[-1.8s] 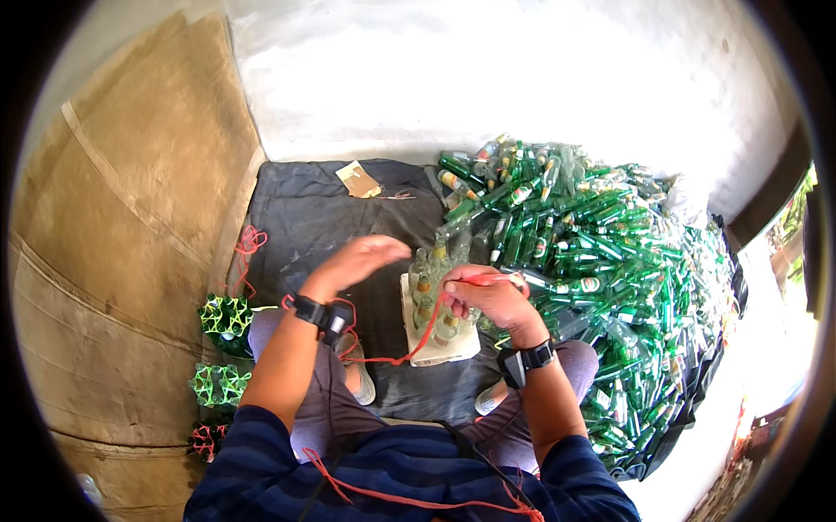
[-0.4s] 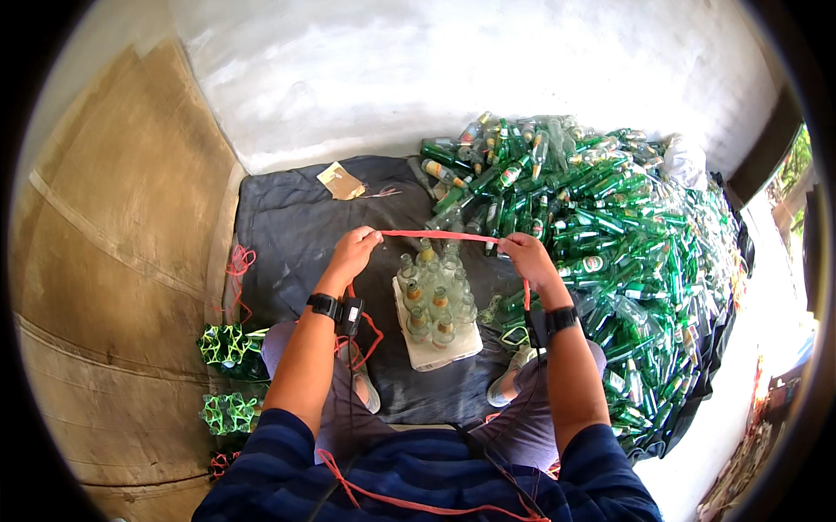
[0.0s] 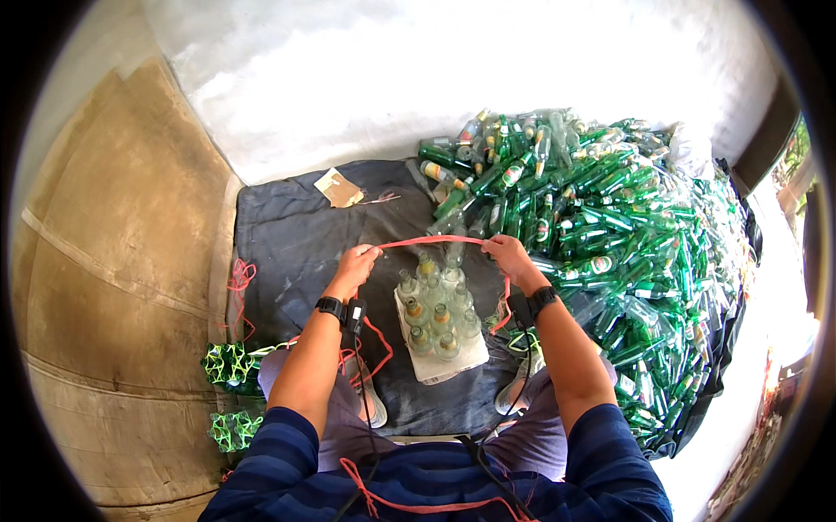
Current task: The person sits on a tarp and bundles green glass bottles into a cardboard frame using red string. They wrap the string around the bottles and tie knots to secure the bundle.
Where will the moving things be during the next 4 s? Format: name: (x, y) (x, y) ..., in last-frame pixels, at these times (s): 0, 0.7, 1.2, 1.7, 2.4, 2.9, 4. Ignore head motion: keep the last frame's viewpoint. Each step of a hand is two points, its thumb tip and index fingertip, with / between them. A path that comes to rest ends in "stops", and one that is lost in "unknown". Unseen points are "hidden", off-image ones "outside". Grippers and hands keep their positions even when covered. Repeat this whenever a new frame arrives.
long red plastic string: (431, 239) (408, 286) (470, 306) (467, 316) (428, 369) (384, 385) (444, 374)
left hand: (378, 250)/(382, 256) (408, 291)/(412, 296) (401, 319)/(404, 322) (404, 345)/(409, 349) (422, 358)/(429, 358) (424, 350)/(425, 350) (441, 361)/(444, 366)
right hand: (485, 244)/(486, 252) (478, 302)/(479, 305) (481, 320)/(478, 322) (478, 332)/(477, 334) (476, 346)/(475, 347) (473, 358)/(474, 358) (456, 365)/(458, 367)

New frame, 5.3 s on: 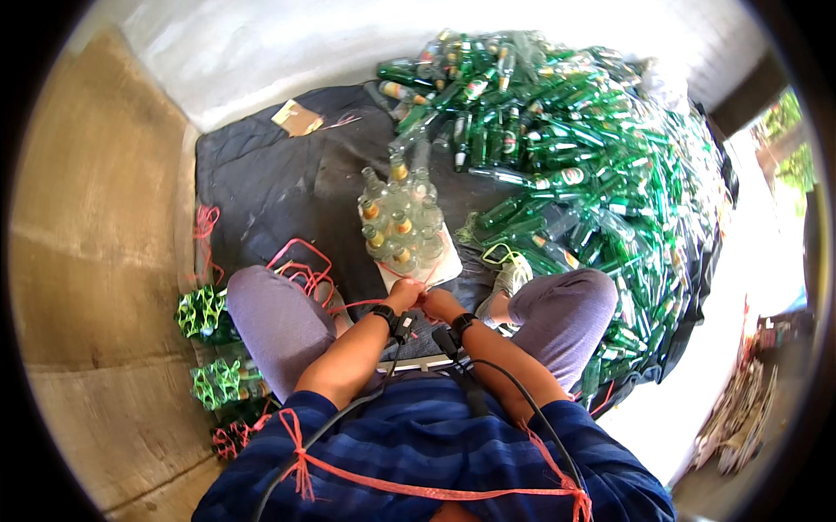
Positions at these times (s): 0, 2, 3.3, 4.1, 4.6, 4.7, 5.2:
left hand: (424, 282)/(425, 290) (423, 287)/(424, 296) (427, 286)/(430, 292) (416, 288)/(418, 294) (410, 290)/(408, 289) (409, 292)/(407, 288) (418, 289)/(421, 291)
right hand: (423, 310)/(425, 313) (420, 295)/(416, 292) (435, 301)/(434, 294) (440, 276)/(436, 272) (418, 294)/(425, 297) (417, 294)/(424, 297) (426, 289)/(427, 290)

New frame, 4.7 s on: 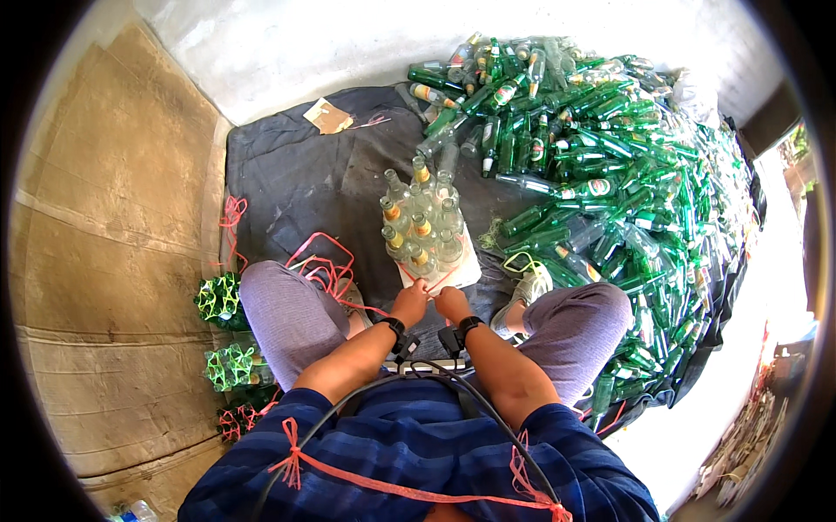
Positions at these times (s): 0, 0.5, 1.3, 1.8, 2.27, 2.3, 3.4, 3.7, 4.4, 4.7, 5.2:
long red plastic string: (430, 290) (434, 288) (432, 291) (429, 284) (437, 291) (437, 291) (438, 288) (441, 291) (444, 291) stops
left hand: (427, 294)/(425, 290) (435, 292)/(438, 294) (438, 292)/(440, 295) (439, 285)/(438, 286) (437, 288)/(440, 291) (437, 289)/(440, 292) (439, 288)/(441, 290) (441, 289)/(443, 291) (444, 291)/(446, 290) stops
right hand: (435, 297)/(442, 300) (444, 292)/(445, 293) (439, 289)/(442, 287) (439, 290)/(443, 288) (440, 289)/(444, 282) (440, 289)/(443, 282) (441, 290)/(444, 292) (445, 294)/(447, 292) stops

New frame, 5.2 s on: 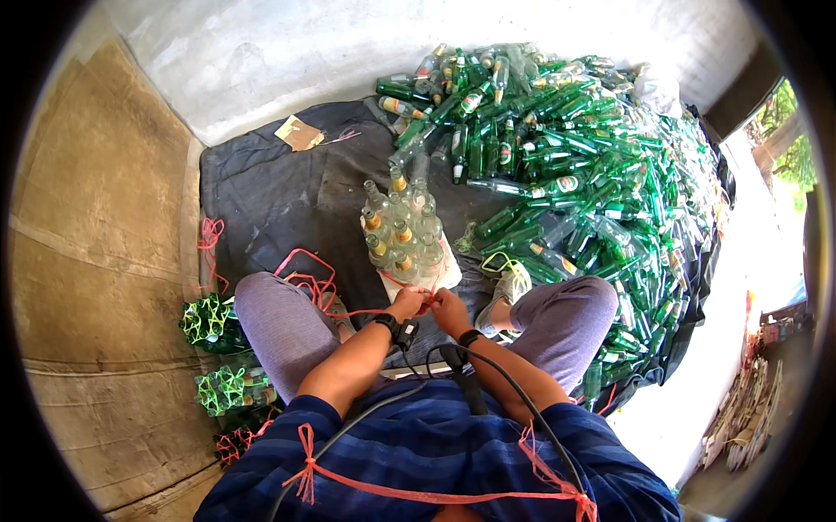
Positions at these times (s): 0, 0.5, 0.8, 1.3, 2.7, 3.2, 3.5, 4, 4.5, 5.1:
left hand: (430, 293)/(432, 294) (430, 295)/(433, 296) (428, 296)/(433, 297) (430, 306)/(436, 302) (422, 325)/(422, 330) (438, 329)/(440, 333) (444, 329)/(445, 334) (444, 346)/(444, 350) (427, 349)/(430, 353) (434, 297)/(438, 305)
right hand: (433, 302)/(434, 300) (432, 301)/(435, 301) (427, 306)/(426, 301) (424, 316)/(426, 318) (420, 300)/(421, 304) (438, 321)/(437, 317) (439, 320)/(434, 314) (437, 299)/(439, 303) (423, 285)/(423, 290) (423, 283)/(425, 291)

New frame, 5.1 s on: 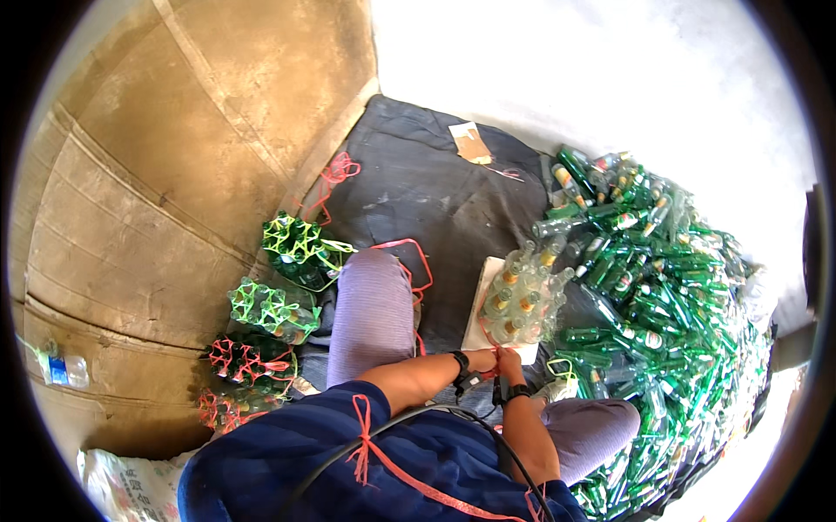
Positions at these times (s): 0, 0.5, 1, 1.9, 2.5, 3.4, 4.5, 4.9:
long red plastic string: (495, 350) (501, 340) (500, 343) (488, 352) (486, 353) (472, 349) (500, 348) (497, 351)
left hand: (503, 364)/(500, 372) (520, 363)/(516, 367) (516, 369)/(511, 369) (483, 368)/(478, 368) (482, 366)/(480, 366) (468, 357)/(465, 360) (512, 307)/(500, 308) (530, 315)/(525, 311)
right hand: (499, 346)/(496, 352) (505, 351)/(503, 354) (503, 347)/(491, 348) (489, 343)/(488, 357) (487, 345)/(478, 351) (477, 348)/(478, 347) (514, 335)/(517, 334) (511, 343)/(513, 335)

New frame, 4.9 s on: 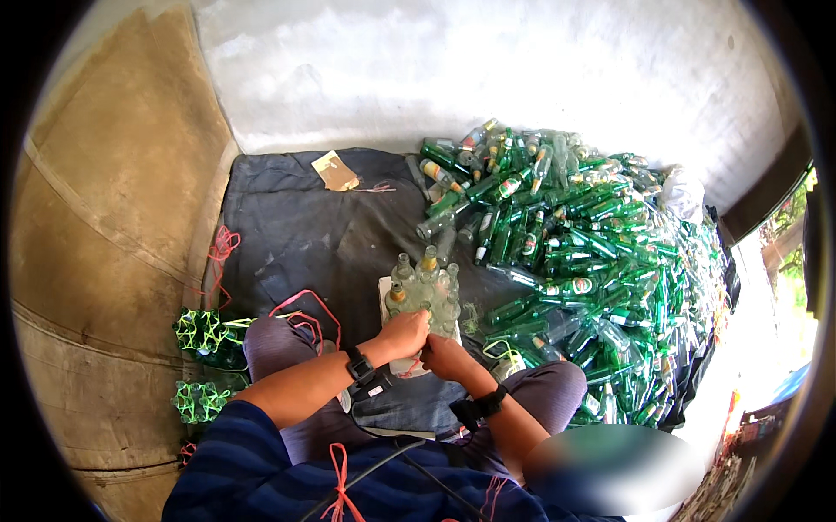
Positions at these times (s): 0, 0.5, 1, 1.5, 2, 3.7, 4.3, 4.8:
long red plastic string: (411, 368) (320, 306) (317, 308) (411, 373) (407, 366) (399, 317) (391, 308) (390, 301)
left hand: (426, 323)/(421, 321) (428, 336)/(422, 326) (428, 349)/(426, 344) (421, 355)/(421, 352) (401, 350)/(414, 348) (385, 267)/(383, 264) (392, 258)/(394, 259) (411, 247)/(410, 250)
right hand: (422, 355)/(422, 347) (430, 356)/(419, 350) (438, 354)/(428, 354) (429, 326)/(428, 325) (415, 332)/(418, 331) (445, 289)/(446, 288) (441, 249)/(443, 247) (433, 252)/(437, 252)

